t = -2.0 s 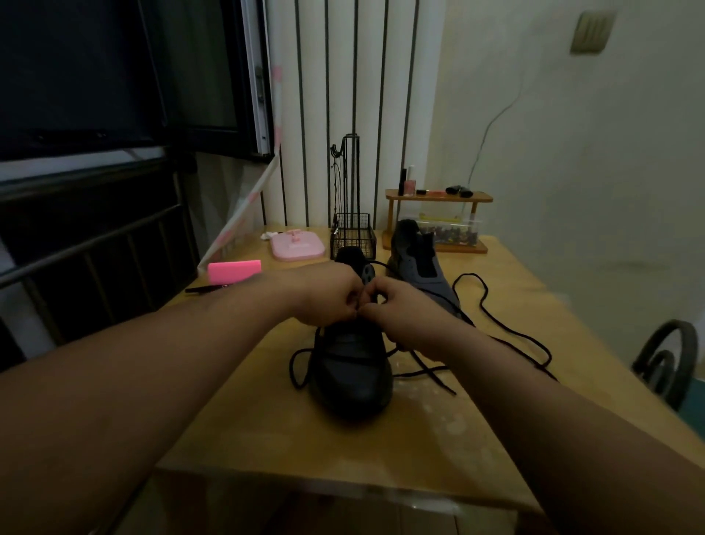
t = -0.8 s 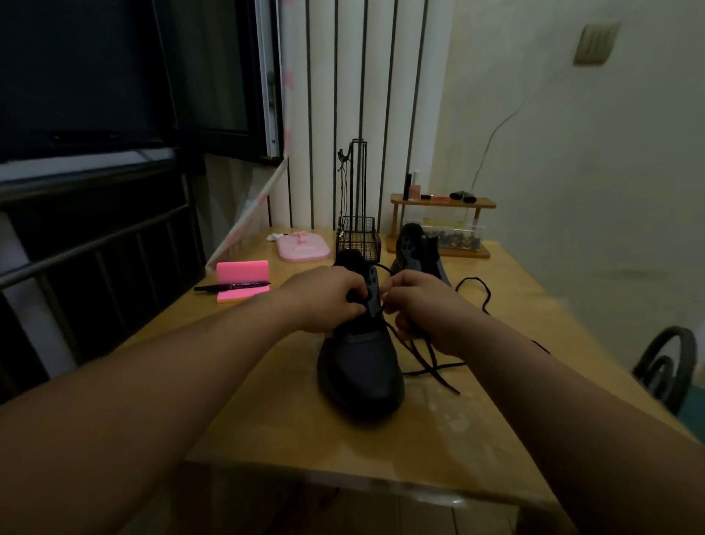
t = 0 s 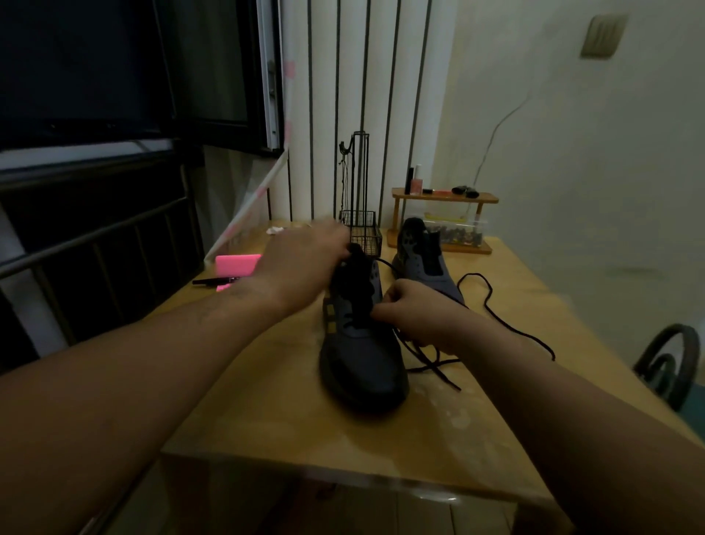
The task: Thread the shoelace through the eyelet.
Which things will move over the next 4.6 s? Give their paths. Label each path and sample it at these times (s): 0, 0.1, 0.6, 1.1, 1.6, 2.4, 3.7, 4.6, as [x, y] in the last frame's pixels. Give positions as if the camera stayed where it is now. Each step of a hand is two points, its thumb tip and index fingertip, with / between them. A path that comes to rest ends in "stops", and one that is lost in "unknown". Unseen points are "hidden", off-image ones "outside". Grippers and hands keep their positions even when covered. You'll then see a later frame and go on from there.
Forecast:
black shoelace: [352, 289] [339, 269] [364, 295] [353, 293] [320, 281] [316, 300] [332, 218] [297, 294]
left hand: [340, 249]/[340, 246] [305, 228]/[303, 223] [361, 289]/[355, 267] [360, 248]/[365, 263] [342, 228]/[332, 239] [312, 243]/[307, 256] [291, 205]/[289, 230] [308, 246]/[314, 254]
right hand: [369, 311]/[382, 311] [371, 311]/[384, 317] [388, 287]/[376, 282] [372, 283]/[367, 294] [367, 303]/[368, 295] [390, 302]/[366, 301] [363, 211]/[360, 234] [333, 211]/[319, 226]

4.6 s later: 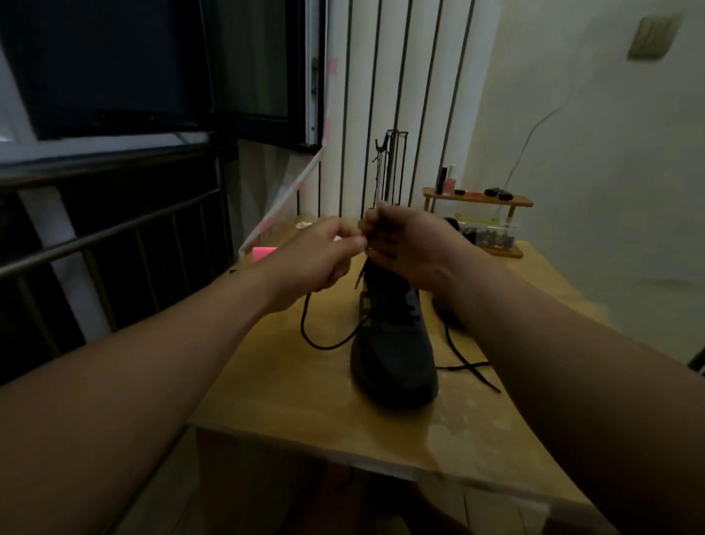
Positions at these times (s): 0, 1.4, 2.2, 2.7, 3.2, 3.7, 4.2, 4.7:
black shoelace: [342, 287] [376, 311] [375, 307] [379, 310] [385, 307] [381, 306] [378, 309] [373, 302]
left hand: [355, 240]/[360, 249] [353, 298]/[354, 313] [366, 302]/[364, 303] [365, 311]/[366, 307] [368, 289]/[381, 295] [376, 297]/[372, 300] [376, 296]/[368, 303] [387, 311]/[376, 291]
right hand: [380, 206]/[366, 221] [391, 292]/[390, 301] [387, 302]/[385, 297] [390, 307]/[386, 290] [391, 306]/[388, 292] [386, 303]/[387, 301] [385, 302]/[378, 294] [383, 300]/[377, 301]

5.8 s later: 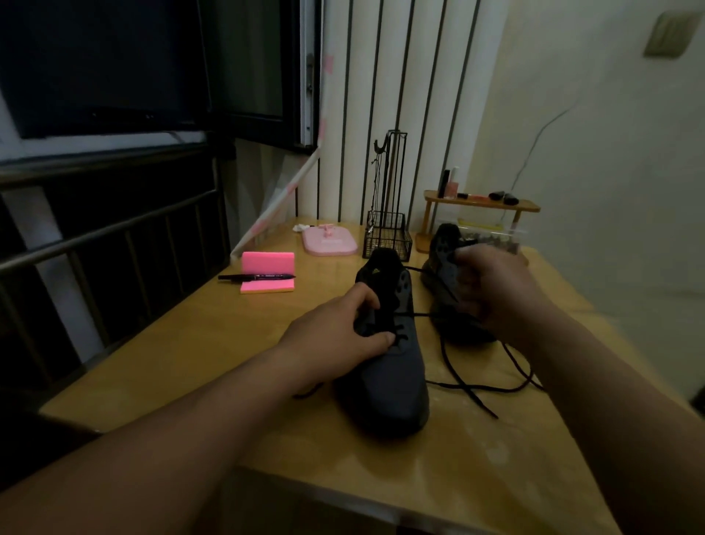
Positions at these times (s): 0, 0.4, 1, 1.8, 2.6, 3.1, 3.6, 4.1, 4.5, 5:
black shoelace: [410, 314] [409, 296] [404, 307] [386, 314] [418, 297] [345, 259] [325, 326] [286, 321] [286, 321] [373, 304]
left hand: [396, 336]/[380, 307] [394, 339]/[381, 304] [394, 341]/[383, 303] [389, 342]/[374, 297] [390, 338]/[376, 284] [302, 242]/[303, 246] [259, 301]/[259, 300] [382, 287]/[383, 255] [376, 290]/[368, 274] [347, 285]/[366, 266]
right hand: [458, 249]/[451, 263] [428, 274]/[426, 288] [414, 296]/[422, 310] [387, 303]/[387, 303] [437, 278]/[436, 294] [402, 229]/[386, 233] [384, 299]/[390, 288] [389, 302]/[393, 306] [387, 280]/[404, 278] [374, 284]/[389, 283]

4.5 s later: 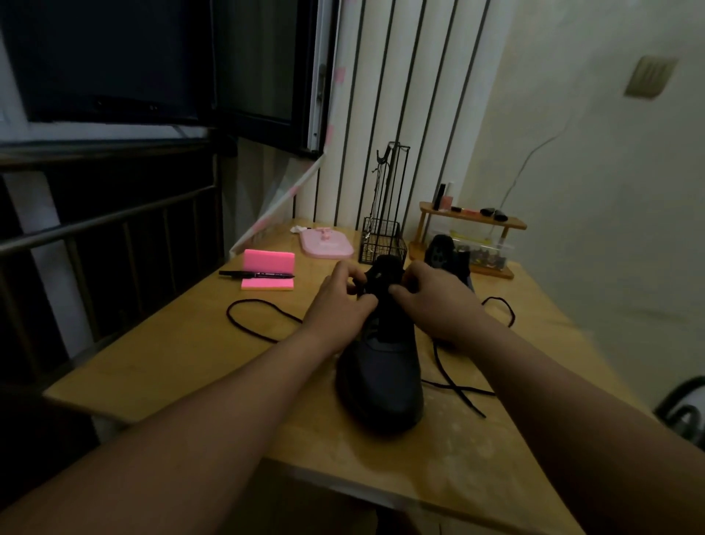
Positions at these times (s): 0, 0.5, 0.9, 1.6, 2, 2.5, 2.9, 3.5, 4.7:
dark grey sneaker: [381, 351] [380, 349] [379, 349] [383, 351] [383, 351] [387, 351] [411, 368] [411, 368] [402, 359]
black shoelace: [292, 318] [375, 306] [387, 298] [424, 258] [434, 303] [442, 311] [478, 322] [452, 327] [411, 333]
left hand: [378, 293]/[372, 277] [351, 286]/[369, 269] [357, 285]/[374, 264] [400, 262]/[404, 288] [440, 243]/[448, 249] [362, 322]/[357, 326] [470, 323]/[477, 322] [439, 244]/[434, 272] [404, 315]/[400, 311]
right hand: [388, 284]/[404, 283] [375, 287]/[389, 287] [395, 236]/[385, 247] [507, 176]/[487, 181] [485, 192]/[463, 196] [524, 209]/[508, 228] [493, 193]/[478, 215] [511, 247]/[512, 269] [416, 312]/[414, 321]

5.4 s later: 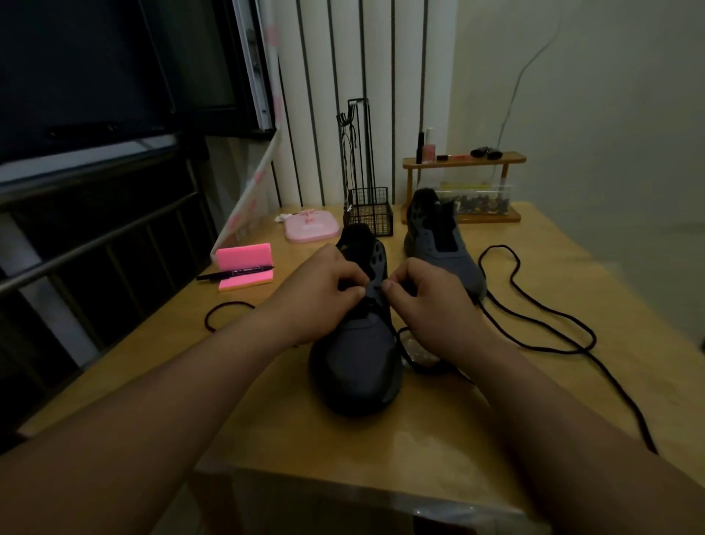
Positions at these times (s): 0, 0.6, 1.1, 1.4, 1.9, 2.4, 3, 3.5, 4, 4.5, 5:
black shoelace: [380, 300] [380, 298] [380, 295] [376, 296] [347, 283] [359, 294] [358, 297] [363, 295] [342, 287] [334, 295] [321, 263]
left hand: [365, 287]/[371, 280] [369, 285]/[374, 281] [369, 284]/[375, 282] [372, 288]/[377, 289] [283, 208]/[290, 197] [362, 281]/[342, 279] [354, 285]/[348, 275] [363, 285]/[364, 286] [320, 234]/[324, 229] [341, 220]/[347, 250] [262, 167]/[275, 183]
right hand: [387, 281]/[393, 290] [382, 277]/[389, 283] [391, 275]/[390, 286] [377, 281]/[388, 290] [362, 304]/[389, 301] [354, 290]/[381, 284] [358, 297]/[386, 292] [357, 298]/[385, 288] [366, 292]/[381, 297] [358, 331]/[382, 308] [360, 330]/[383, 313]

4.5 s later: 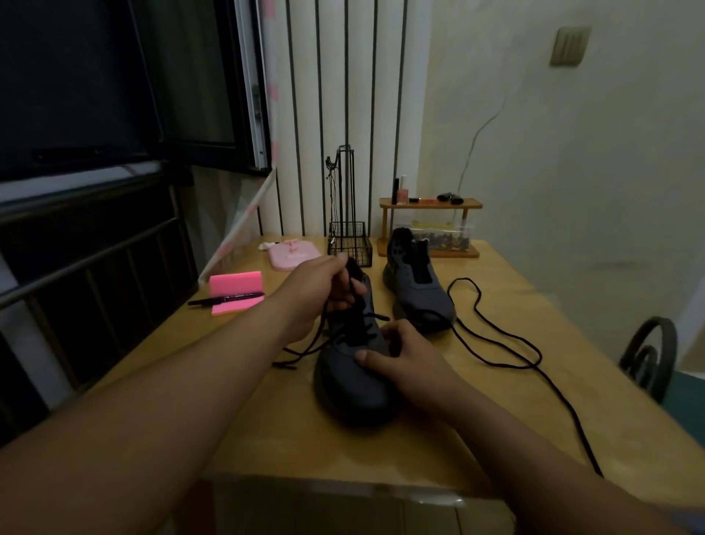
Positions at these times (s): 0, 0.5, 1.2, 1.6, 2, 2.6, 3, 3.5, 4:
black shoelace: [336, 320] [323, 292] [309, 294] [376, 294] [362, 306] [364, 305] [350, 304] [316, 310] [342, 306]
left hand: [343, 257]/[349, 282] [277, 210]/[288, 223] [329, 209]/[337, 221] [354, 328]/[337, 331] [313, 261]/[318, 263] [321, 291]/[321, 299] [374, 271]/[373, 261] [270, 288]/[279, 285] [386, 258]/[387, 282]
right hand: [358, 350]/[376, 332] [360, 350]/[376, 336] [327, 251]/[322, 254] [439, 200]/[430, 208] [445, 206]/[430, 221] [431, 185]/[415, 194] [336, 181]/[320, 190] [355, 332]/[369, 317] [343, 206]/[331, 234]

